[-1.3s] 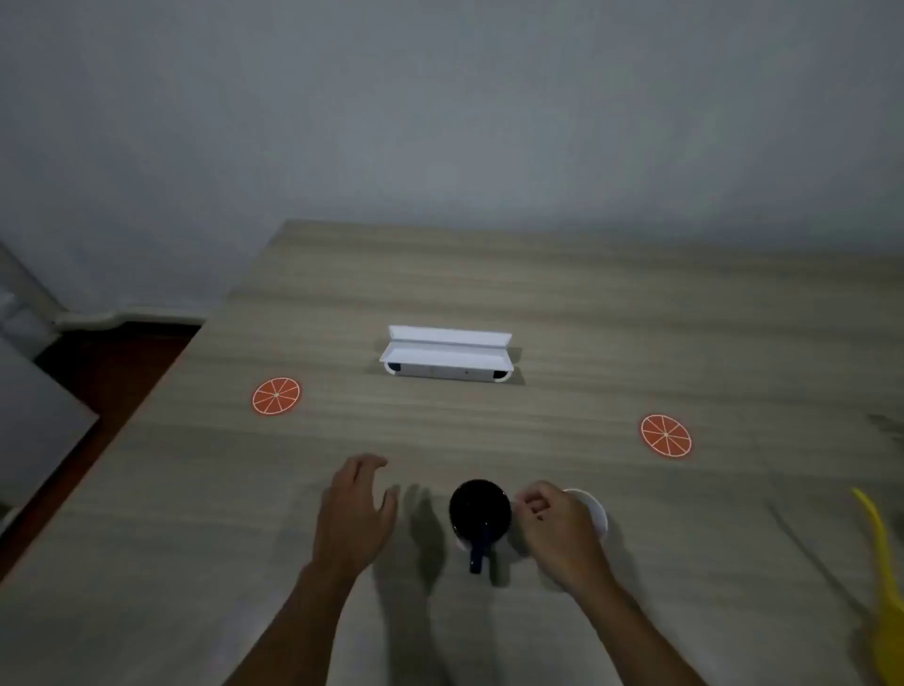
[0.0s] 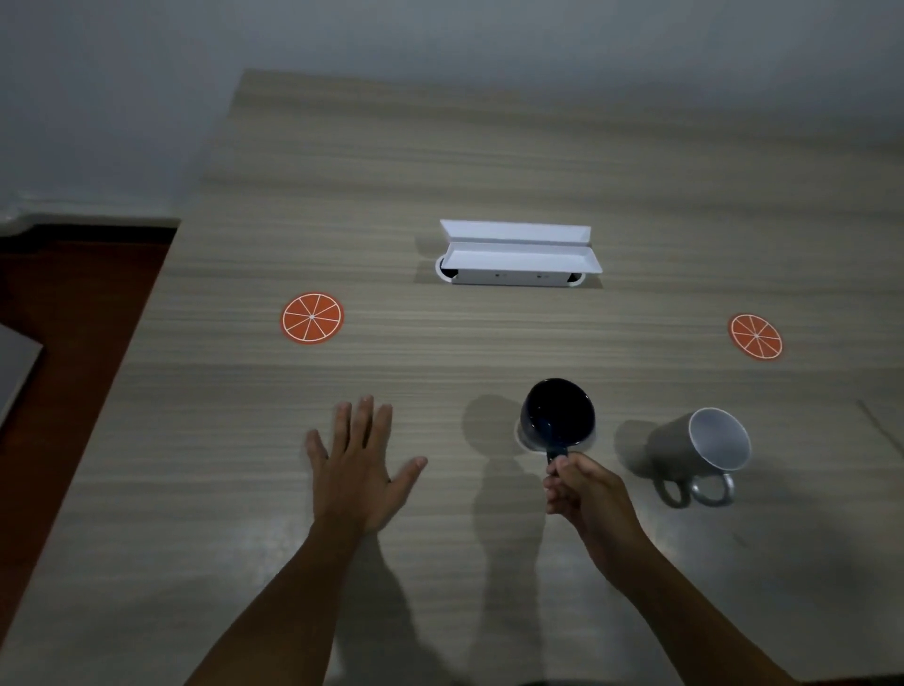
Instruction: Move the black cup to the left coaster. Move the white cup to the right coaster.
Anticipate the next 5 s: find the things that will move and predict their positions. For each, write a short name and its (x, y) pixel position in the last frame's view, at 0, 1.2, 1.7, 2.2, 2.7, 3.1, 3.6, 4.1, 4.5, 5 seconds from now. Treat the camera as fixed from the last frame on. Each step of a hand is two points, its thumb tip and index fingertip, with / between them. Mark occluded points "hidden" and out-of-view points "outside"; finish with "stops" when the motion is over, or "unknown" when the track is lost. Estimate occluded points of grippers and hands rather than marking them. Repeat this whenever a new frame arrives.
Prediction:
black cup: (557, 419) (319, 291) (301, 283) (296, 286) stops
left hand: (420, 454)/(383, 405) (409, 445)/(373, 399) (408, 447)/(372, 401) (408, 446)/(372, 400) (406, 446)/(370, 400) (410, 444)/(373, 400) (448, 482)/(416, 438) (601, 520)/(571, 470) (634, 524)/(594, 469) (644, 505)/(630, 456)
right hand: (558, 465)/(545, 477) (341, 317)/(332, 332) (321, 311)/(311, 327) (314, 310)/(307, 327) (310, 313)/(310, 322) (382, 333)/(374, 342) (535, 439)/(523, 446) (682, 500)/(671, 520) (725, 490)/(723, 498) (734, 481)/(722, 502)

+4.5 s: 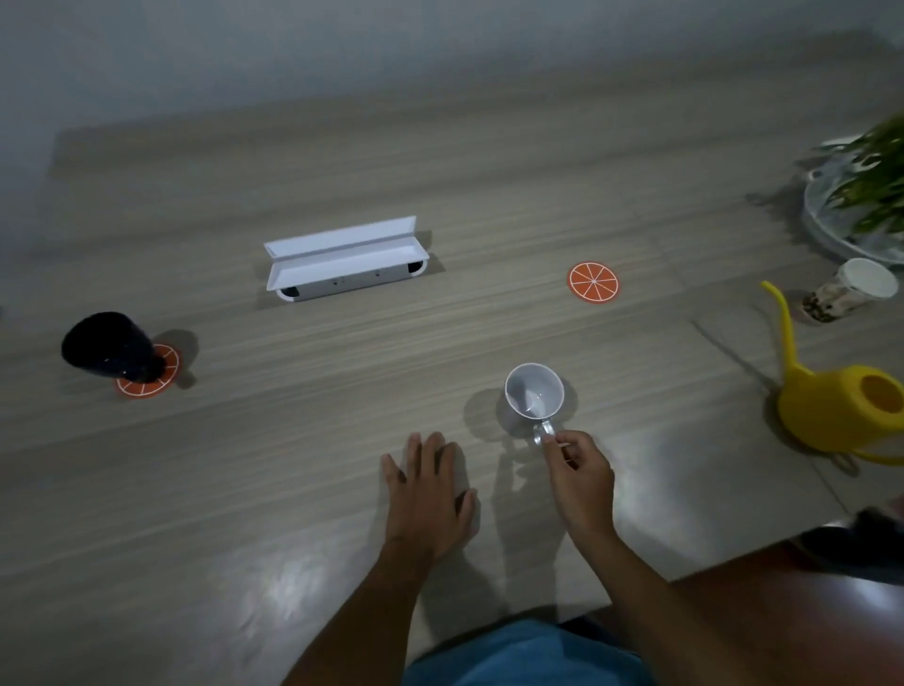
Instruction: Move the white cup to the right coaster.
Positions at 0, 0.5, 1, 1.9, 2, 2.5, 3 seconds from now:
white cup: (533, 397) (535, 392) (611, 332) (626, 251) (627, 247) (621, 250) (617, 253)
left hand: (473, 489)/(447, 446) (491, 468)/(476, 425) (553, 417)/(512, 375) (553, 403)/(512, 369) stops
right hand: (547, 436)/(549, 444) (558, 425)/(552, 447) (624, 364)/(609, 383) (641, 281)/(626, 290) (642, 277)/(629, 284) (633, 274)/(621, 278) (628, 280)/(616, 280)

